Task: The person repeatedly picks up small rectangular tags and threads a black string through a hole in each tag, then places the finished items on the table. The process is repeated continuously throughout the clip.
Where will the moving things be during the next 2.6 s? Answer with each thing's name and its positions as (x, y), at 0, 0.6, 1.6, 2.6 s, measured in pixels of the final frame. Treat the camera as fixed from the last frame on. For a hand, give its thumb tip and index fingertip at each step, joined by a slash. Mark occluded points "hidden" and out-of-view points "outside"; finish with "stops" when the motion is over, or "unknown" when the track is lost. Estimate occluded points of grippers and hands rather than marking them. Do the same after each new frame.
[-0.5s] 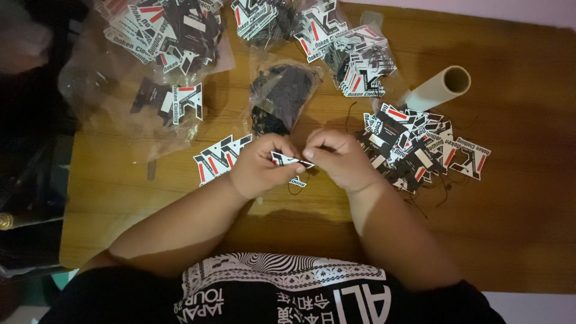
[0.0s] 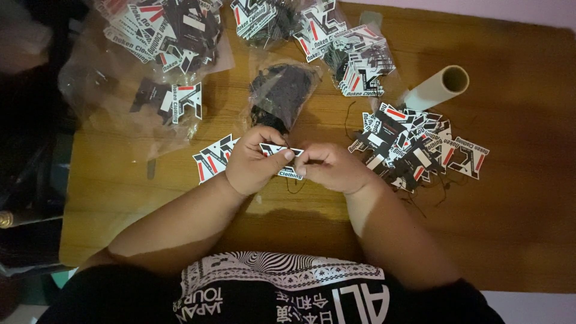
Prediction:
logo clothing tag with black string: (283, 160) (285, 128) (374, 161) (374, 161)
white, black and red logo tag: (226, 153) (226, 153) (226, 153) (259, 137)
left hand: (288, 151)/(276, 142) (280, 144)/(272, 119) (363, 186)/(369, 132) (255, 143)/(256, 146)
right hand: (296, 172)/(298, 173) (296, 150)/(305, 149) (280, 141)/(275, 128) (282, 145)/(282, 138)

